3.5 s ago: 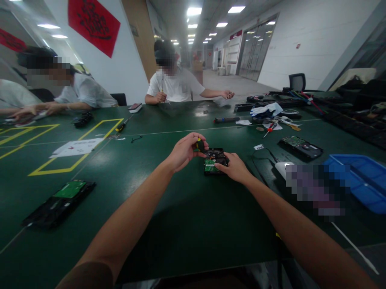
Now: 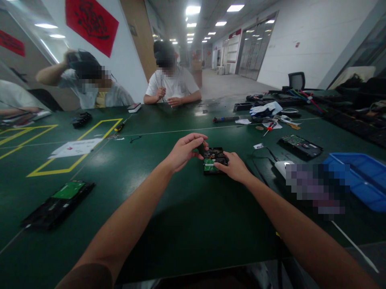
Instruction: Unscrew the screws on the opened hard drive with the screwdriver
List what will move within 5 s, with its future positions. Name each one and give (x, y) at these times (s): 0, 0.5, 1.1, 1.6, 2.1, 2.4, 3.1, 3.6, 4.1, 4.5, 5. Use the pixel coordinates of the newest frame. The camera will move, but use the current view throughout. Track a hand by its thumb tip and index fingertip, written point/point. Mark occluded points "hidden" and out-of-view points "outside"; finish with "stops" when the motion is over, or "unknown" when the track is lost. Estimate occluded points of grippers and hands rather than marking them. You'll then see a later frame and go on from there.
left hand: (203, 140)/(207, 140) (196, 137)/(202, 137) (200, 137)/(202, 140) (202, 139)/(203, 139) (199, 139)/(203, 142) (200, 138)/(204, 138) (203, 141)/(207, 139) (198, 139)/(204, 140) (205, 141)/(204, 142) (203, 140)/(206, 138) (200, 138)/(204, 138)

